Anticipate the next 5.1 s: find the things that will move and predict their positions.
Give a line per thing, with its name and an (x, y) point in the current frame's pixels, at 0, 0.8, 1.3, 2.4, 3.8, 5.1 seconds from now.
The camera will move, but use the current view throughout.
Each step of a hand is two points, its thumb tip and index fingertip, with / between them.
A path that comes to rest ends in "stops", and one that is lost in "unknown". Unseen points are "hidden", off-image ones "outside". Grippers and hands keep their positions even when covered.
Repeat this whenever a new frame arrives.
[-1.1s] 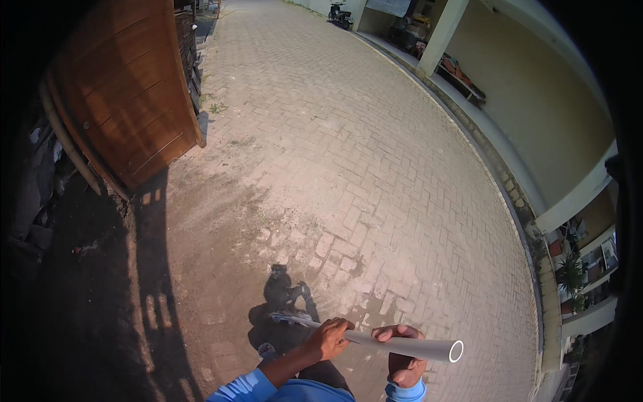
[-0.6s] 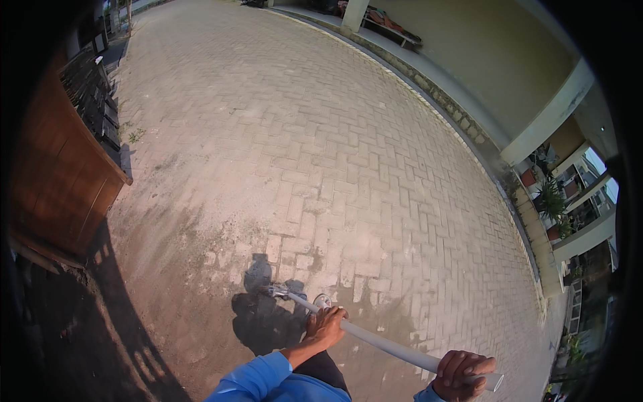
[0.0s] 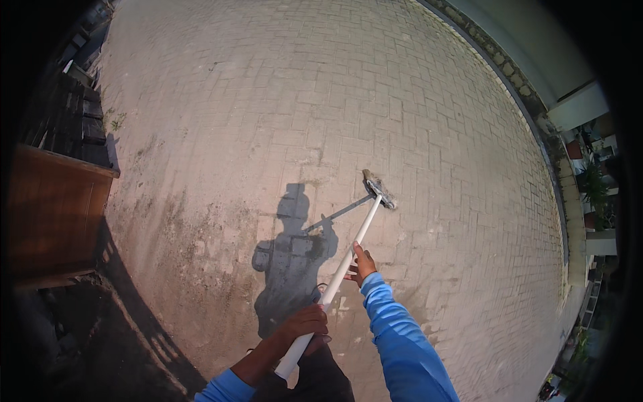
broom with long white handle: (342, 271) (284, 335) (210, 399) (237, 395) outside (176, 361)
left hand: (328, 337)/(323, 333) outside outside outside outside outside
right hand: (353, 246)/(364, 251) (305, 290)/(314, 288) (222, 368)/(228, 367) (261, 356)/(272, 348) (194, 370)/(205, 364) (196, 341)/(208, 342)

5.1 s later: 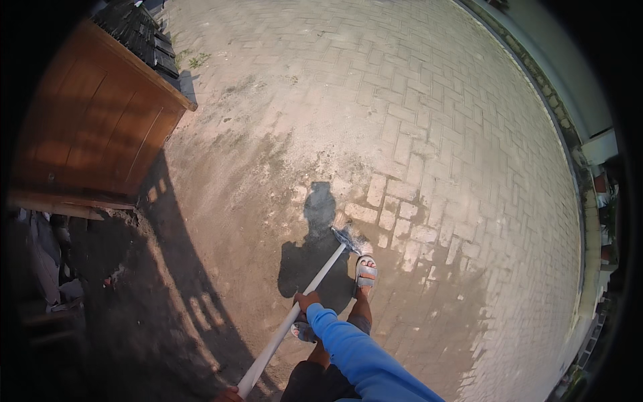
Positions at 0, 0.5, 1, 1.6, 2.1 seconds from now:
broom with long white handle: (295, 312) (296, 338) (251, 376) (253, 363) (291, 359)
right hand: (296, 294)/(307, 298) (315, 297)/(321, 305) (252, 352)/(263, 362) (252, 343)/(261, 349) (304, 315)/(319, 315)

